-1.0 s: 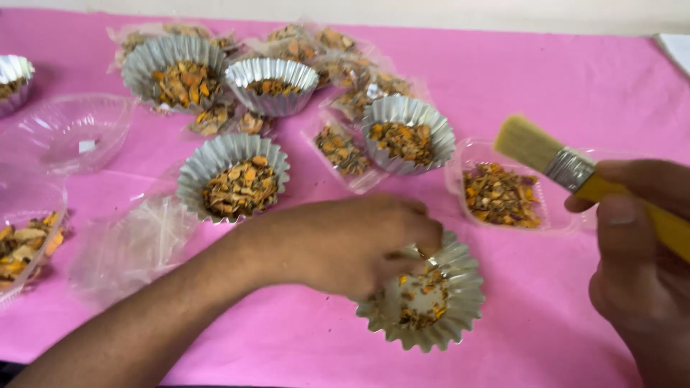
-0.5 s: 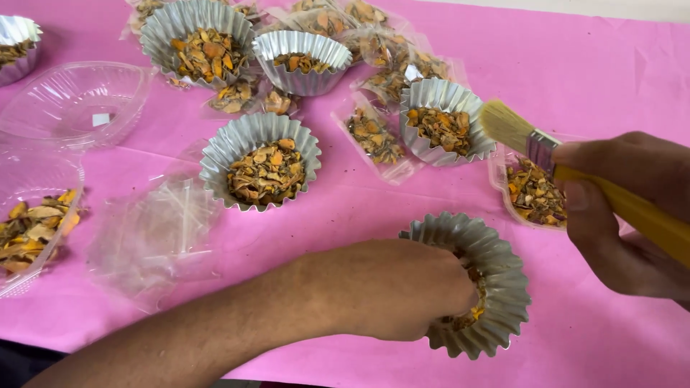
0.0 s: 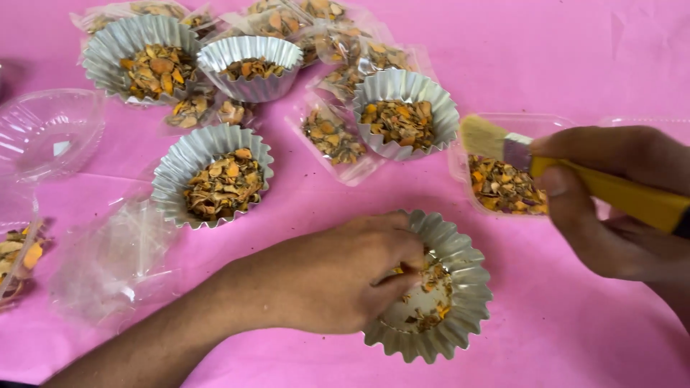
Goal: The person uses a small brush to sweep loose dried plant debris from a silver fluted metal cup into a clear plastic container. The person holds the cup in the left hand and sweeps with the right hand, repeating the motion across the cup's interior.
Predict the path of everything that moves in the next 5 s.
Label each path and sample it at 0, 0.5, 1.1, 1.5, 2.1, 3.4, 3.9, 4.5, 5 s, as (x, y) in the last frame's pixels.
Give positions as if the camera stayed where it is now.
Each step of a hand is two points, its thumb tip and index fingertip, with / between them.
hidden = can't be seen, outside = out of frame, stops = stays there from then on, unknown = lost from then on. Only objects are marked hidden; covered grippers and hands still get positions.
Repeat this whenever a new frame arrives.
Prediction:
yellow-handled paintbrush: (582, 179) (580, 209) (588, 211) (597, 209) (593, 237) (485, 233) (500, 251) (604, 214) (593, 231)
small dried plant piece: hidden hidden hidden hidden (417, 196) (430, 226) (439, 229) (418, 213) (413, 215)
left hand: (410, 281)/(388, 297) (363, 271)/(379, 284) (352, 269)/(382, 269) (385, 286)/(395, 285) (407, 200)/(401, 218) (423, 230)/(422, 249) (425, 227)/(447, 237) (407, 203)/(404, 229) (403, 200)/(404, 226)
right hand: (552, 167)/(550, 143) (539, 167)/(528, 167) (545, 172)/(536, 171) (554, 173)/(538, 161) (613, 260)/(581, 195) (438, 237)/(441, 224) (445, 226)/(461, 212) (637, 244)/(621, 187) outside/(605, 215)

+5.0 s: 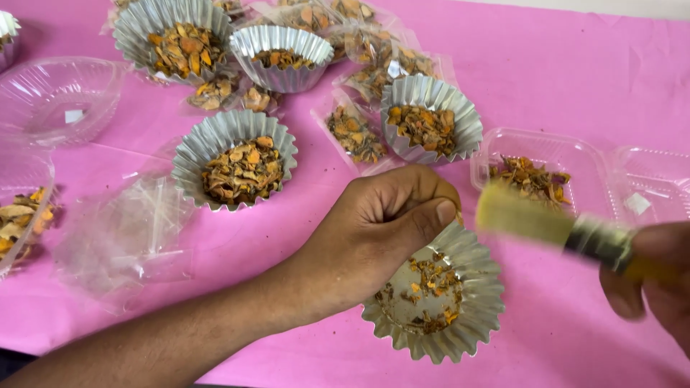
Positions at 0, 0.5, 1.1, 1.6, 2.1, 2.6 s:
yellow-handled paintbrush: (625, 254) (571, 229) (583, 187) (579, 203) (649, 239) (593, 277)
small dried plant piece: hidden hidden hidden (448, 249) (476, 260) (457, 231)
left hand: (451, 204)/(447, 229) (471, 250)/(463, 257) (359, 272)/(373, 296) (437, 258)/(416, 280) (474, 249)/(463, 275) (458, 219)/(450, 244)
right hand: outside/(638, 240) (528, 240)/(506, 236) (544, 186)/(536, 188) (534, 205)/(526, 198) outside/(636, 207) (678, 259)/(561, 249)

